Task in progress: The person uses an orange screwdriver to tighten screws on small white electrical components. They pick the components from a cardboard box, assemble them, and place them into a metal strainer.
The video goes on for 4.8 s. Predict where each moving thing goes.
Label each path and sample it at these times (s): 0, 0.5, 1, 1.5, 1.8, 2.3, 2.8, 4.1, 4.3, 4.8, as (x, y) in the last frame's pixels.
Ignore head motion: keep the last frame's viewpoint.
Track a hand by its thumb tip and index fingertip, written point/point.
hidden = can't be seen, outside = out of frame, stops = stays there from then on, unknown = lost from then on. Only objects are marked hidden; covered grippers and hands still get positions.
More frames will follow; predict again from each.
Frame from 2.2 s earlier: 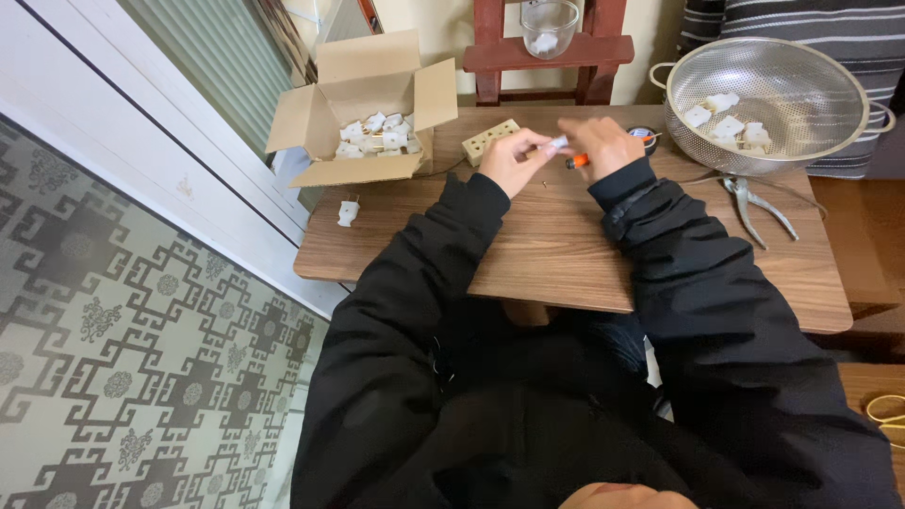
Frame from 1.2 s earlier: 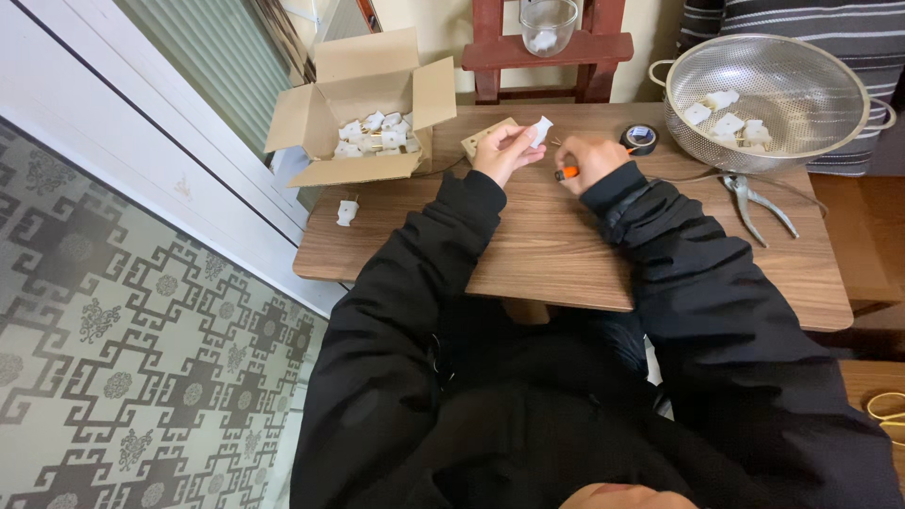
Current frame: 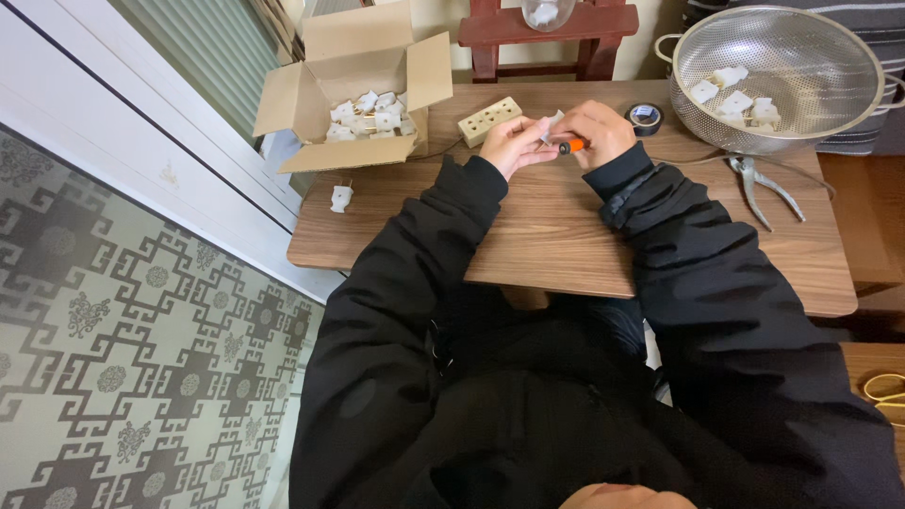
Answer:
white electrical plug: (552, 124) (553, 124) (554, 126) (552, 126) (549, 127) (536, 111) (526, 102) stops
orange screwdriver: (574, 144) (574, 145) (574, 144) (574, 146) (574, 149) (607, 121) (574, 119) (571, 119) stops
left hand: (564, 107)/(562, 119) (568, 109)/(565, 120) (568, 112)/(566, 120) (563, 107)/(563, 120) (562, 105)/(560, 119) (536, 96)/(548, 105) (524, 85)/(535, 92) (529, 87)/(531, 93) stops
right hand: (535, 131)/(542, 131) (535, 133)/(550, 129) (541, 130)/(553, 130) (538, 132)/(550, 126) (544, 128)/(551, 131) (600, 95)/(599, 103) (559, 115)/(569, 114) (547, 121)/(571, 115) (563, 120)/(574, 119) (565, 115)/(577, 115)

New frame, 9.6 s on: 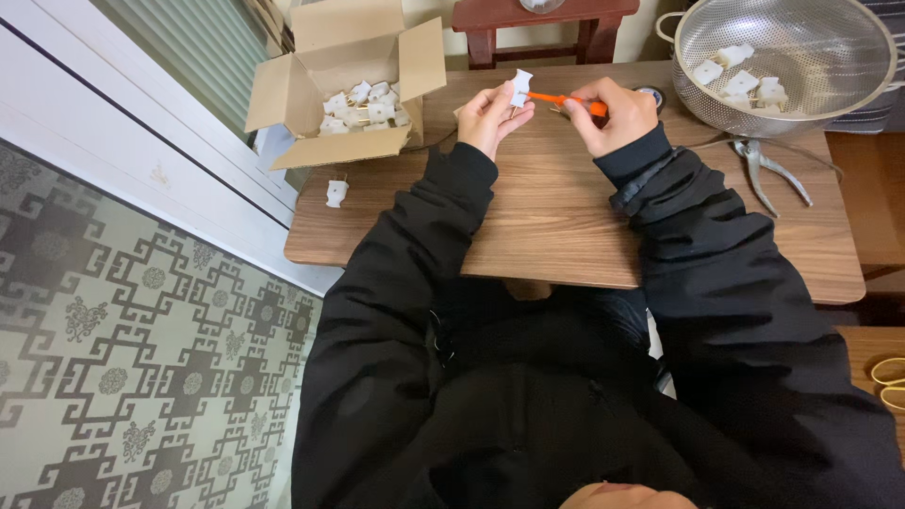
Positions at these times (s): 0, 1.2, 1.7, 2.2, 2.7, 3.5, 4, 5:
right hand: (563, 96)/(574, 100) (556, 109)/(560, 101) (553, 105)/(563, 99) (556, 106)/(561, 96) (551, 108)/(558, 99) (554, 109)/(558, 96) (555, 111)/(558, 95) (553, 113)/(555, 104)

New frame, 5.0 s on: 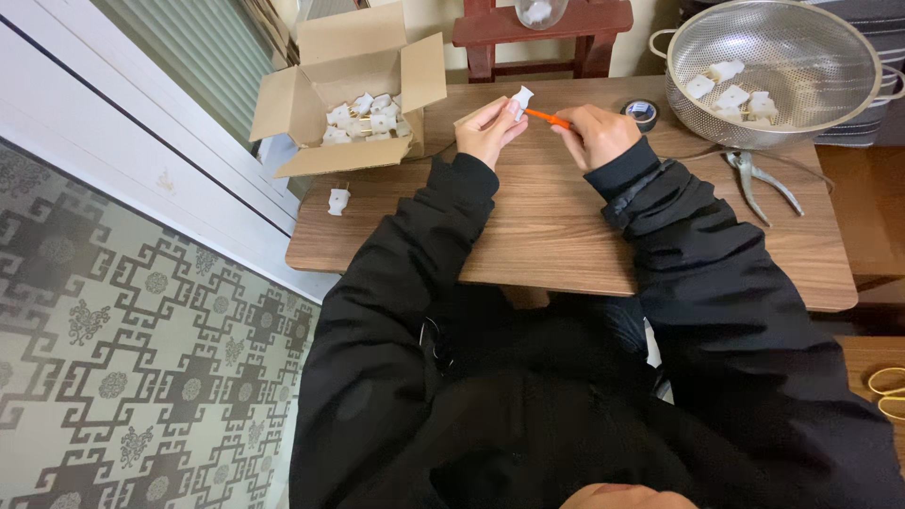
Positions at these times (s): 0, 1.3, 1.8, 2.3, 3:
white electrical plug: (520, 100) (417, 48) hidden hidden hidden
orange screwdriver: (557, 122) (549, 134) (545, 150) (544, 157) (547, 175)
left hand: (529, 84)/(518, 80) (416, 62)/(411, 55) (361, 120)/(371, 119) (380, 119)/(379, 104) (549, 185)/(552, 159)
right hand: (551, 123)/(553, 115) (547, 134)/(550, 127) (538, 155)/(542, 141) (540, 168)/(542, 148) (542, 191)/(541, 163)

